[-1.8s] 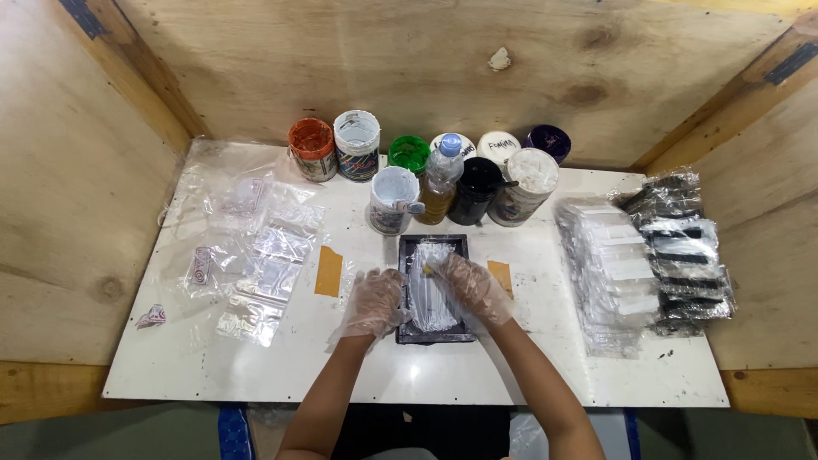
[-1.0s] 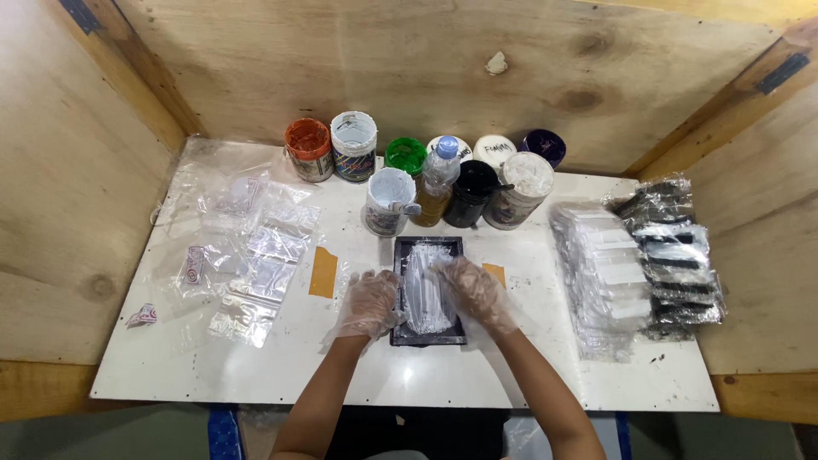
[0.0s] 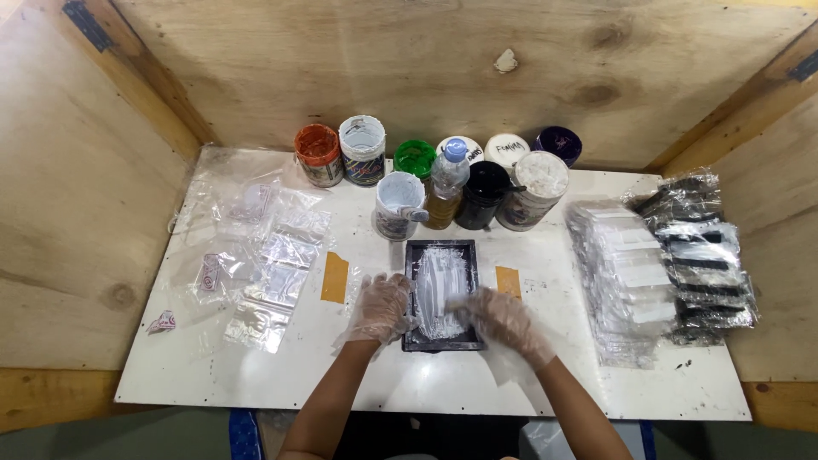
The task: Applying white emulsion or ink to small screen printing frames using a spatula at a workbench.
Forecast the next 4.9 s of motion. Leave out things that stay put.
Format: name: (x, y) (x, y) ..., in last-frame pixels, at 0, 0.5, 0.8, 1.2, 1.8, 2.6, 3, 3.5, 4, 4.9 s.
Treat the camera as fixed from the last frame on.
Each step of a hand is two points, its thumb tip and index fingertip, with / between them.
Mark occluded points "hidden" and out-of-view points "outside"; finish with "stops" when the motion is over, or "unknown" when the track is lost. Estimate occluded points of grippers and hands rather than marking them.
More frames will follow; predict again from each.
small black screen printing frame: (442, 295) (440, 295) (438, 294) (438, 293) (441, 291) (393, 291) (369, 290) (388, 294) (338, 291) (408, 287)
small yellow squeegee spatula: (451, 307) (436, 252) (431, 247) (443, 258) stops
left hand: (408, 318)/(406, 283) (407, 319)/(406, 281) (404, 317)/(403, 281) (407, 319)/(404, 283) (423, 318)/(398, 291) (347, 298)/(350, 298) (335, 304)/(331, 310) (359, 303)/(355, 316) (298, 302)/(307, 316) (393, 315)/(379, 298)
right hand: (457, 316)/(457, 310) (437, 243)/(436, 235) (435, 240)/(439, 232) (489, 229)/(487, 222) (481, 274)/(490, 269) (482, 287)/(487, 287) (495, 290)/(491, 283) (480, 285)/(488, 282) (482, 283)/(486, 291) (467, 288)/(465, 284)

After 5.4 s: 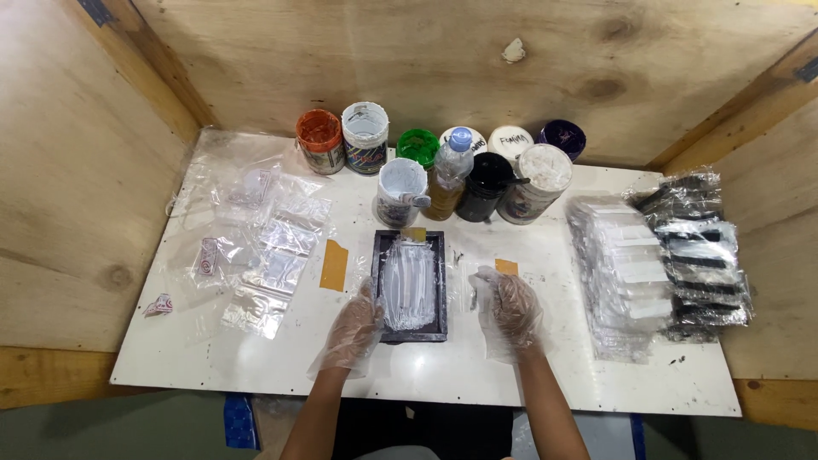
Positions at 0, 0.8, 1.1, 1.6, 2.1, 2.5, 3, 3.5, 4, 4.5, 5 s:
small yellow squeegee spatula: (413, 234) (413, 234) (407, 230) (406, 262) (404, 305) (388, 313) (398, 237) (389, 232) (396, 236) stops
left hand: (389, 310)/(380, 296) (388, 315)/(378, 296) (386, 317)/(382, 292) (385, 308)/(378, 295) (376, 302)/(377, 314) (374, 303)/(378, 298) (375, 306)/(372, 298) (373, 307)/(377, 274) (385, 307)/(376, 313) stops
right hand: (473, 284)/(472, 275) (452, 257)/(452, 239) (408, 235)/(413, 219) (424, 273)/(419, 259) (433, 317)/(419, 306) (409, 307)/(408, 308) (415, 243)/(413, 227) (418, 233)/(413, 220) (452, 239)/(448, 232) (500, 263)/(490, 272) (502, 261)/(488, 269)

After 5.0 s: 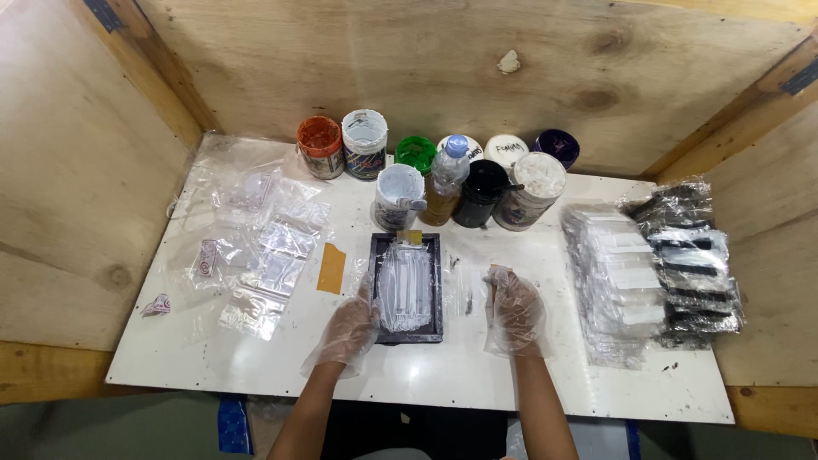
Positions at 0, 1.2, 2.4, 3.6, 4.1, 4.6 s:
small black screen printing frame: (406, 287) (375, 289) stops
small yellow squeegee spatula: (409, 236) (409, 236) (409, 236) (353, 273) (355, 304) (341, 278)
left hand: (387, 312)/(375, 317) (361, 327)/(342, 315) (331, 299)/(338, 318) (346, 305)/(337, 306) (342, 311)/(339, 318) (333, 301)/(337, 316)
right hand: (498, 266)/(484, 273) (497, 271)/(484, 275) (425, 252)/(425, 239) (396, 272)/(389, 257) (399, 295)/(392, 283) (394, 270)/(381, 258)

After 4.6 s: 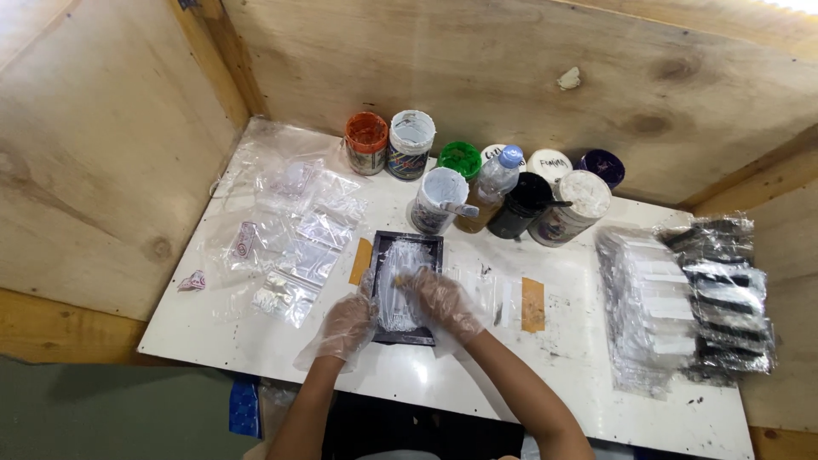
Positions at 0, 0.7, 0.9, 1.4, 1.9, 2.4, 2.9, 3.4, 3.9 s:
small yellow squeegee spatula: (401, 280) (407, 264) (407, 255) (399, 323) (410, 267) (401, 311) (409, 312) (408, 244) (411, 238)
left hand: (367, 299)/(369, 314) (372, 308)/(364, 309) (370, 308)/(363, 313) (374, 312)/(367, 318) (364, 301)/(370, 315) (378, 310)/(367, 296) (376, 309)/(367, 300) (375, 311)/(365, 303) (375, 311)/(369, 312)
right hand: (426, 274)/(414, 261) (422, 269)/(427, 249) (424, 260)/(429, 241) (415, 309)/(411, 306) (409, 277)/(415, 281) (408, 317)/(410, 319) (417, 303)/(431, 293) (401, 249)/(405, 241) (411, 239)/(422, 229)

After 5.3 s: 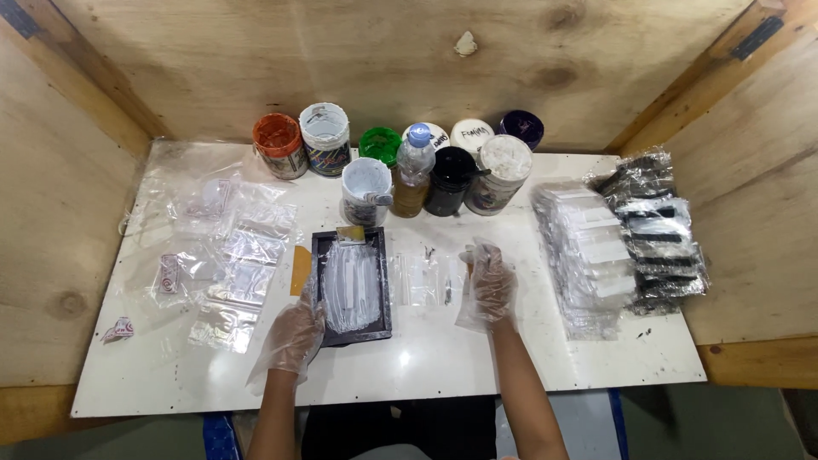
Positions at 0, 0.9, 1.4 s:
small black screen printing frame: (351, 286) (296, 285) (294, 286)
left hand: (325, 319)/(312, 320) (267, 323)/(253, 313) (235, 316)/(247, 307)

